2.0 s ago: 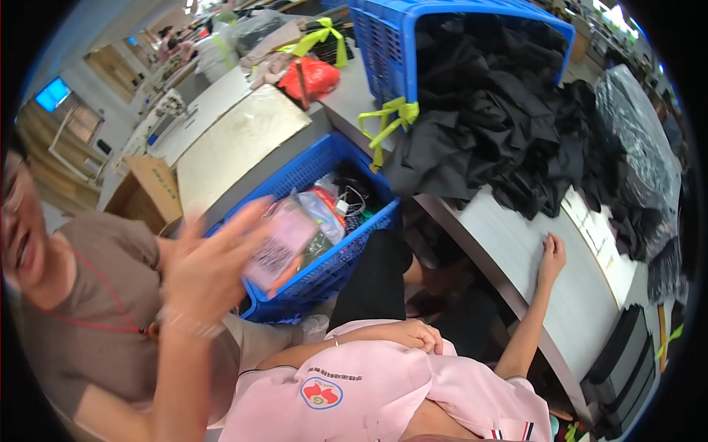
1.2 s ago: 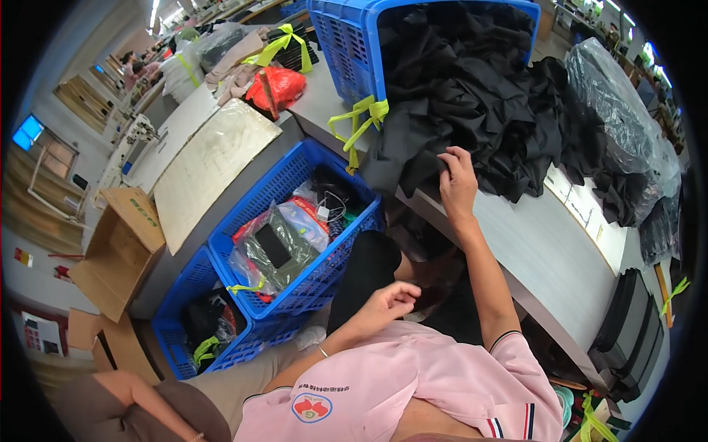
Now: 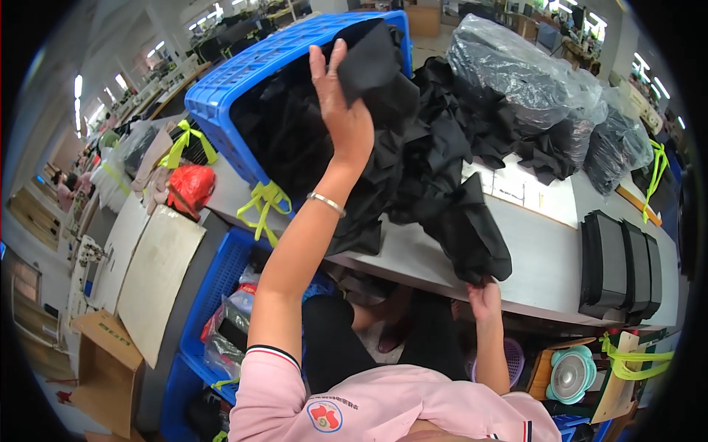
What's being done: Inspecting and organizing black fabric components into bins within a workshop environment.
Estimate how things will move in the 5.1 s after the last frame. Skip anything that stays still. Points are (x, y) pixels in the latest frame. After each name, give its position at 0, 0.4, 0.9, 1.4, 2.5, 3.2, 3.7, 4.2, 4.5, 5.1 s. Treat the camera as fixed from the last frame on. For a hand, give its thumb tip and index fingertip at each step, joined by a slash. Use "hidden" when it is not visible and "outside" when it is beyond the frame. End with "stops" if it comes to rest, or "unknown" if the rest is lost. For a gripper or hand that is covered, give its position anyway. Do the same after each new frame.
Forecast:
black fabric bag with loop handle: (470, 232) (453, 250) (447, 261) (404, 292) (371, 312) (368, 307) (385, 291) (422, 291) (421, 298) (411, 292)
black fabric piece: (376, 75) (419, 118) (388, 137) hidden hidden hidden hidden hidden hidden hidden
left hand: (357, 84)/(341, 46) (400, 152)/(406, 132) (418, 261)/(418, 227) (392, 319)/(389, 285) (349, 329)/(352, 311) (412, 344)/(420, 324) (417, 341)/(432, 326) (420, 357)/(432, 344) (372, 291)/(360, 272) (362, 284)/(344, 265)
right hand: (488, 268)/(483, 260) (474, 274)/(469, 270) (444, 289)/(446, 283) (386, 332)/(386, 322) (402, 329)/(402, 326) (394, 339)/(389, 334) (373, 254)/(376, 239) (386, 231)/(395, 217) (399, 253)/(395, 226) (371, 256)/(365, 251)

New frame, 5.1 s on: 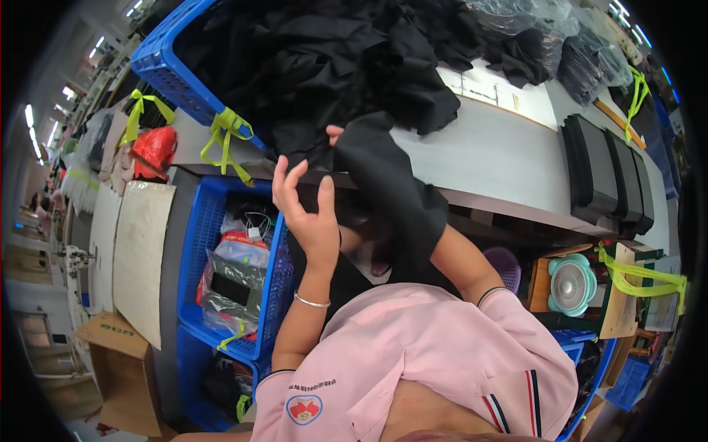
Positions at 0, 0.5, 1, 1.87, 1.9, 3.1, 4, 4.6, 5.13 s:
black fabric bag with loop handle: (393, 188) (373, 159) (369, 158) (341, 200) (353, 197) (373, 233) (450, 216) (462, 213) (507, 163)
left hand: (338, 187)/(315, 168) (381, 228)/(370, 208) (340, 199)/(344, 192) (337, 168)/(334, 169) (345, 175)/(342, 176) (405, 154)/(412, 140) (488, 242)/(480, 233) (454, 212)/(461, 208) (456, 189)/(457, 182)
right hand: (343, 155)/(336, 151) (339, 122)/(339, 123) (328, 128)/(331, 131) (357, 193)/(373, 149) (362, 185)/(372, 145) (394, 251)/(390, 251) (535, 207)/(529, 195) (516, 257)/(520, 257) (545, 187)/(546, 182)

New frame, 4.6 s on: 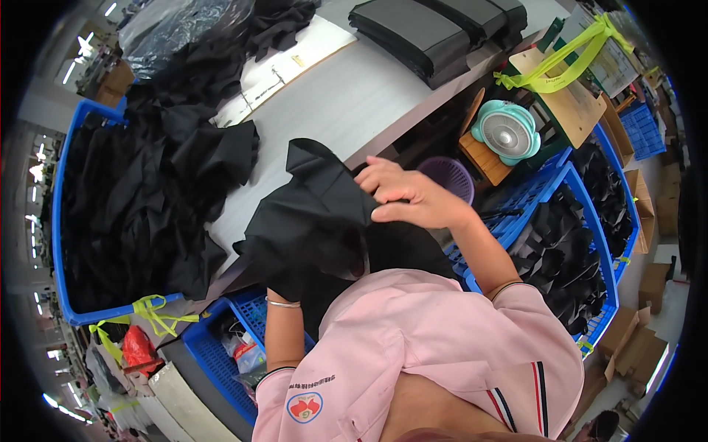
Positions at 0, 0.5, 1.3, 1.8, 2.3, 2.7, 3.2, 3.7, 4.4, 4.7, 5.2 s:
black fabric bag with loop handle: (310, 221) (319, 130) (330, 110) (309, 119) stops
dark gray stiffener panel: (409, 27) (409, 27) (409, 27) (409, 27) (405, 18) (376, 129) (364, 184) (311, 217) (296, 237) (291, 256) (311, 266)
left hand: (300, 229)/(314, 210) (302, 196)/(302, 187) (340, 153)/(336, 149) (292, 154)/(275, 142) (274, 177)/(275, 173) (335, 197)/(357, 193) (329, 215)/(382, 188) (305, 223)/(343, 192) (312, 245)/(343, 216) (294, 262)/(321, 237) (285, 271)/(305, 262)
right hand: (375, 216)/(382, 209) (370, 106)/(369, 100) (345, 157)/(343, 142) (358, 87)/(367, 78) (412, 34)/(419, 35) (380, 177)/(384, 169) (359, 239)/(357, 229) (397, 222)/(396, 196) (359, 282)/(347, 271) (336, 304)/(321, 296) (329, 294)/(328, 283)

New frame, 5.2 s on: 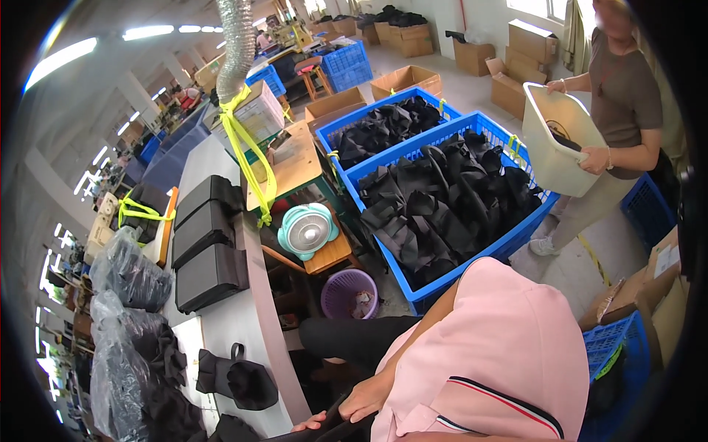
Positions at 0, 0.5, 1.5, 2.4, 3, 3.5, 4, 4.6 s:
black fabric bag with loop handle: (237, 378) (237, 378) (237, 378) (237, 378) (237, 378) (239, 375) (265, 357) (257, 341)
dark gray stiffener panel: (323, 429) hidden hidden (282, 401) (286, 392) (298, 390) hidden hidden
left hand: outside/(310, 430) (301, 430)/(303, 414) outside/(285, 424) (270, 417)/(269, 404) (285, 406)/(274, 408) (275, 390)/(266, 378) (310, 389)/(269, 399) (279, 369)/(259, 368)
right hand: (364, 424)/(359, 422) (352, 421)/(348, 418) (338, 421)/(331, 414) (332, 384)/(330, 371) (322, 382)/(307, 373) (299, 380)/(284, 376) (263, 350)/(264, 358) (268, 341)/(263, 348)

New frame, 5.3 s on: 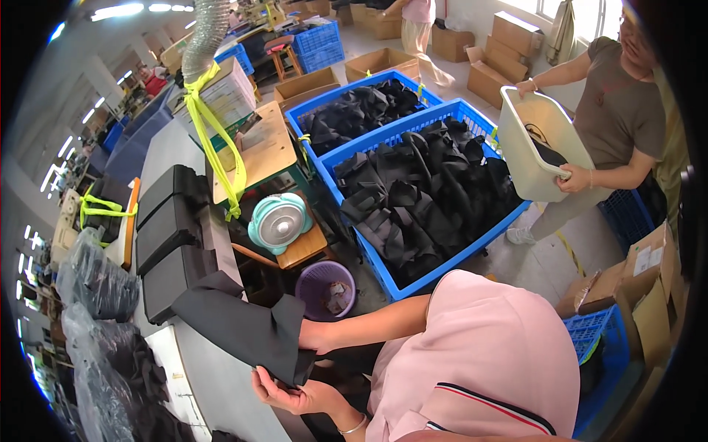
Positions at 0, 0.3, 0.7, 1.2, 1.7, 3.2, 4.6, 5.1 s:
black fabric bag with loop handle: (246, 326) (246, 330) (246, 337) (243, 328) (246, 348) (235, 341) (245, 383) (253, 388)
left hand: (279, 370)/(258, 368) (281, 375)/(259, 373) (281, 379)/(259, 377) (275, 379)/(249, 380) (281, 390)/(253, 386) (280, 408)/(260, 399) (294, 409)/(290, 416) (301, 422)/(301, 418)
right hand: (266, 345)/(262, 346) (266, 350)/(264, 351) (268, 358)/(264, 356) (264, 341)/(255, 343) (257, 348)/(249, 351) (258, 378)/(258, 374) (285, 404)/(278, 402) (292, 399)/(281, 394)

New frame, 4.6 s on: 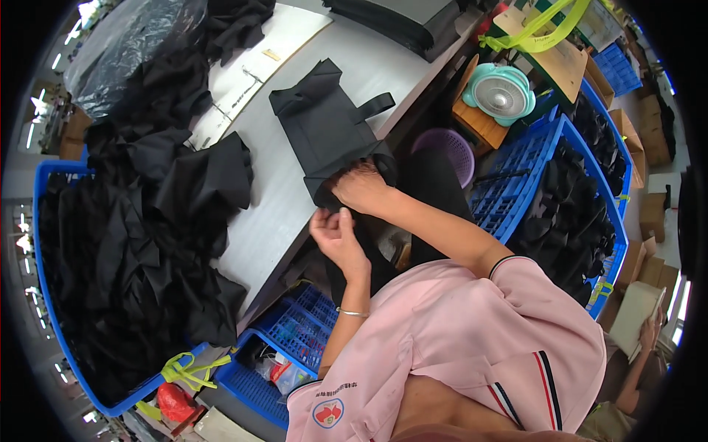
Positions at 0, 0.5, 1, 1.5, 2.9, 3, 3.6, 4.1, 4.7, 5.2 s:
black fabric bag with loop handle: (329, 133) (337, 148) (361, 193) (393, 228) (431, 179) (439, 173) (573, 213) (568, 274) (579, 276) (579, 276)
left hand: (344, 209)/(325, 207) (336, 228)/(338, 223) (331, 209)/(331, 191) (364, 228)/(357, 210) (410, 170)/(397, 156) (418, 169)/(405, 155) (495, 185)/(483, 164) (447, 212)/(443, 206) (438, 222)/(433, 214) (427, 229)/(425, 221)
right hand: (334, 192)/(328, 181) (349, 198)/(343, 180) (430, 202)/(429, 189) (406, 204)/(406, 197) (498, 166)/(494, 160) (496, 174)/(488, 170) (551, 224)/(553, 220) (550, 276)/(556, 278) (564, 286)/(578, 294) (527, 224)/(536, 207)

